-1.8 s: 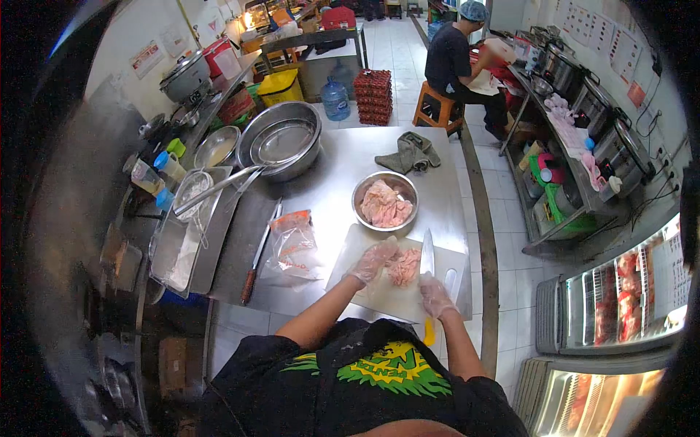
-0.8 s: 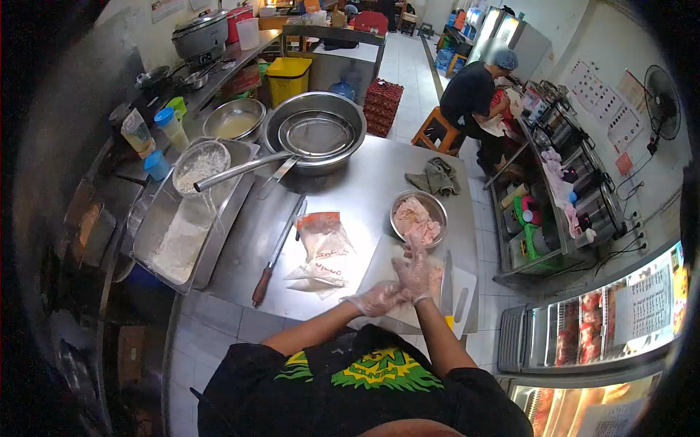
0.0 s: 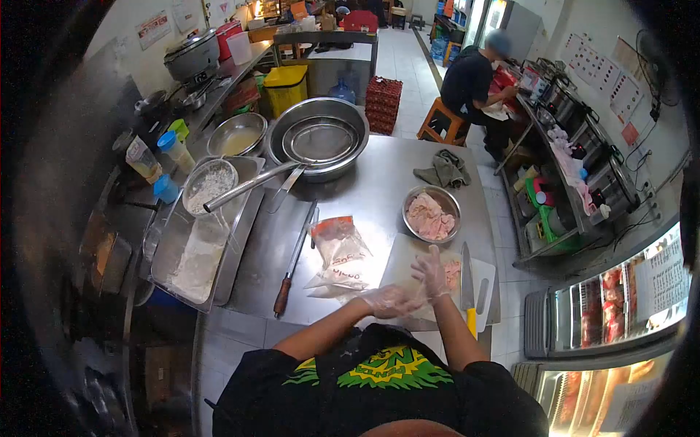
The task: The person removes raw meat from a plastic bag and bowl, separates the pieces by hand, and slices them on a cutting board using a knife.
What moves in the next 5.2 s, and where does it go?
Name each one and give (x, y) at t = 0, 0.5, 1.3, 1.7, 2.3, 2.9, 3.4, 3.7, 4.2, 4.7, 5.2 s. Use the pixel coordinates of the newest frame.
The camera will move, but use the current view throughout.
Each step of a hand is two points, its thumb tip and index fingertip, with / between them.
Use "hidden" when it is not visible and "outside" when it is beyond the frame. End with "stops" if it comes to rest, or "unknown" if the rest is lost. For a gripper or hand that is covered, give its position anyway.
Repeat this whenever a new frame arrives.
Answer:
clear plastic bag with orange print: (340, 255) (340, 255) (337, 261) (362, 261) (362, 254) (357, 257) (358, 257) (355, 255) (359, 256) (352, 269) (356, 265)
pile of sliced raw meat: (452, 274) (452, 274) (448, 275) (442, 276) (443, 269) (443, 267) (441, 272) (444, 274) (404, 242) (368, 238) (377, 242)
left hand: (417, 308)/(406, 309) (339, 267)/(316, 250) (326, 270)/(314, 275) (339, 248)/(340, 252) (348, 249)/(346, 247) (342, 251)/(341, 246) (344, 248)/(341, 241) (342, 246)/(340, 235) (355, 244)/(350, 232) (357, 244)/(357, 235) (369, 256)/(372, 245)
right hand: (431, 257)/(432, 248) (437, 278)/(445, 264) (439, 264)/(454, 250) (435, 280)/(439, 263) (436, 269)/(442, 255) (439, 269)/(437, 264) (437, 271)/(436, 267) (443, 265)/(442, 264) (413, 231)/(400, 226) (366, 232)/(368, 229) (375, 232)/(373, 234)

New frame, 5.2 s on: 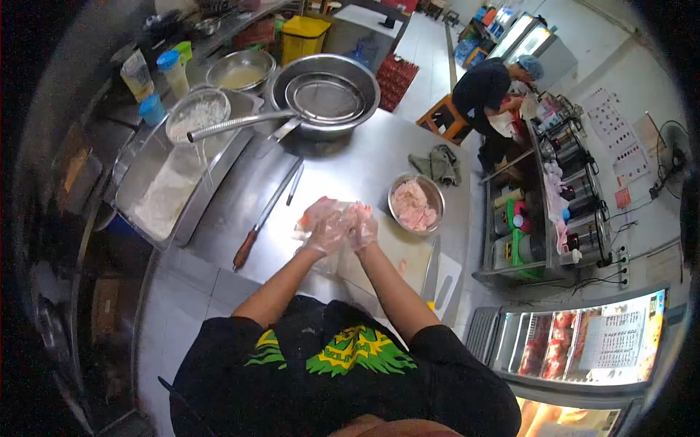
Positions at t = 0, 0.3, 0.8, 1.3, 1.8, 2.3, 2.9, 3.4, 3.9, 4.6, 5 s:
clear plastic bag with orange print: (330, 235) (329, 238) (330, 249) (336, 256) (334, 252) (332, 252) (329, 249) (325, 249) (330, 253) (315, 207) (308, 242)
pile of sliced raw meat: (358, 216) (352, 221) (346, 240) (351, 228) (353, 224) (346, 233) (345, 231) (343, 231) (339, 239) (301, 196) (309, 231)
small raw meat scrap: (402, 264) (402, 264) (402, 264) (402, 264) (402, 264) (402, 264) (402, 264) (399, 268) (364, 214) hidden hidden
left hand: (347, 229)/(353, 219) (349, 224)/(355, 214) (350, 251)/(362, 232) (342, 237)/(346, 232) (342, 236)/(341, 233) (340, 235)/(338, 235) (340, 235)/(339, 230) (334, 230)/(332, 224) (337, 234)/(338, 232) (329, 190)/(327, 187) (353, 255)/(348, 250)
right hand: (358, 206)/(355, 208) (358, 213)/(349, 210) (341, 235)/(336, 224) (347, 228)/(345, 226) (363, 219)/(358, 213) (374, 228)/(374, 220) (411, 219)/(414, 214) (400, 266)/(400, 263) (364, 217)/(364, 212) (429, 197)/(424, 194) (420, 205)/(420, 202)

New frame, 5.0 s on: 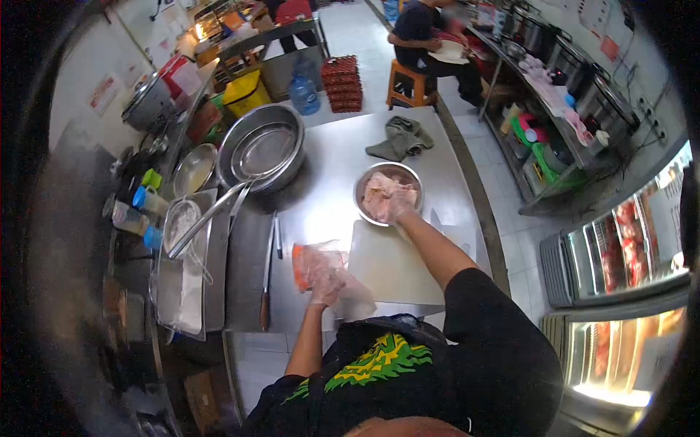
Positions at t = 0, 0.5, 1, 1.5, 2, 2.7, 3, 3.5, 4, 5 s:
raw meat piece: (392, 199) (403, 185) (369, 229) (353, 254) (352, 255) (358, 251) (366, 261) (361, 256) (364, 258) (398, 279)
left hand: (342, 278)/(337, 275) (341, 261)/(330, 258) (373, 233)/(367, 225) (348, 251)/(347, 245) (351, 258)/(349, 251) (343, 255)/(345, 258) (364, 267)/(365, 267) (364, 256)/(362, 254) (358, 257)/(365, 255) (402, 278)/(403, 277)
right hand: (385, 196)/(387, 191) (398, 184)/(394, 186) (370, 229)/(368, 221) (347, 249)/(354, 252) (350, 251)/(353, 246) (373, 245)/(374, 239) (379, 246)/(379, 241) (373, 256)/(376, 257) (383, 251)/(387, 254) (396, 290)/(394, 272)

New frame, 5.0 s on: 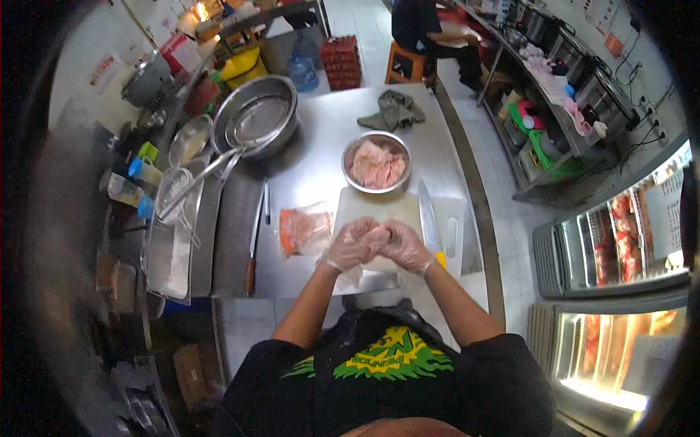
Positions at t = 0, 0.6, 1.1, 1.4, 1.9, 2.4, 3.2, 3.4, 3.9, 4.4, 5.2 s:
yellow-handled knife: (432, 235) (432, 235) (432, 235) (432, 235) (440, 239) (405, 259) (391, 253) (371, 234) (381, 244) (425, 254) (406, 260)
raw meat piece: (377, 236) (412, 256) (393, 252) (371, 255) (379, 249) (376, 252) (377, 252) (372, 253) (374, 251) (373, 249) (378, 248)
left hand: (380, 233)/(381, 233) (408, 268)/(403, 267) (387, 252)/(387, 246) (372, 255)/(369, 254) (374, 242)/(371, 246) (370, 248)/(364, 248) (371, 251)/(371, 248) (368, 251)/(369, 248) (369, 246)/(369, 244) (368, 243)/(364, 247) (375, 245)/(367, 245)
right hand: (375, 246)/(374, 230) (424, 243)/(419, 242) (398, 249)/(396, 240) (439, 258)/(454, 246) (442, 256)/(449, 242) (416, 271)/(419, 266) (395, 263)/(399, 258) (363, 246)/(366, 238) (377, 247)/(383, 243) (432, 268)/(432, 261) (414, 273)/(416, 265)

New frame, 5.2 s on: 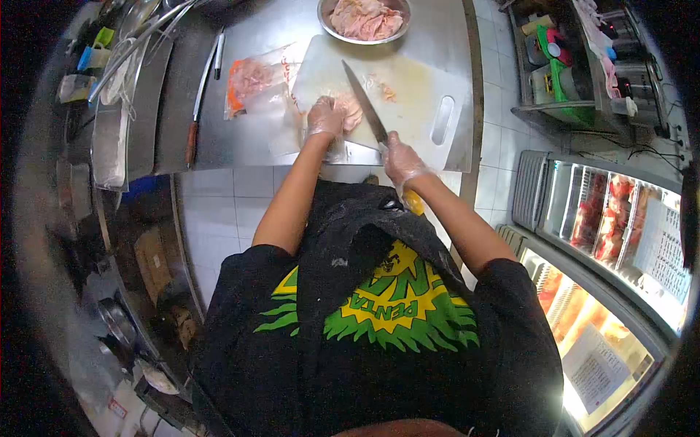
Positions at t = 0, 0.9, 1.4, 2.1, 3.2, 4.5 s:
yellow-handled knife: (381, 133) (347, 96) (373, 142) (388, 140) (380, 139) (385, 153)
raw meat piece: (348, 113) (342, 118) (351, 113) (345, 95) (357, 113) (361, 123)
left hand: (344, 108)/(334, 107) (340, 119)/(338, 117) (340, 108)/(335, 113) (349, 91)/(348, 93) (350, 114)/(344, 117) (362, 128)/(355, 122)
right hand: (388, 152)/(392, 143) (346, 102)/(355, 99) (380, 145)/(386, 149) (396, 161)/(401, 146) (388, 152)/(393, 147) (391, 162)/(394, 153)

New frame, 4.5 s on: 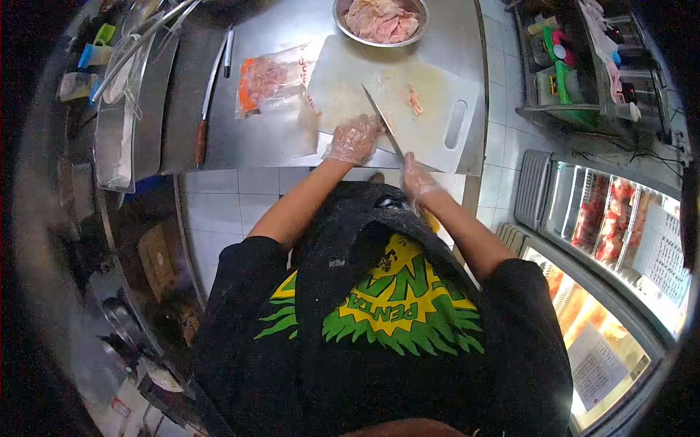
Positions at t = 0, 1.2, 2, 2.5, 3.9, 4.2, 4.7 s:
yellow-handled knife: (400, 156) (419, 161) (443, 158) (451, 166) (435, 122) stops
raw meat piece: (377, 127) (379, 128) (391, 106) (410, 120) (415, 109) hidden hidden
raw meat piece: hidden hidden hidden hidden outside outside (397, 42)
left hand: (379, 132)/(372, 125) (377, 132)/(366, 130) (398, 109)/(389, 111) (402, 118)/(390, 116) (378, 1)/outside outside (393, 34)/(402, 42)
right hand: (406, 166)/(408, 156) (423, 168)/(423, 163) (442, 173)/(448, 159) (443, 180)/(449, 165) (445, 133)/(450, 137) (422, 81)/(428, 85) (397, 43)/(403, 38)

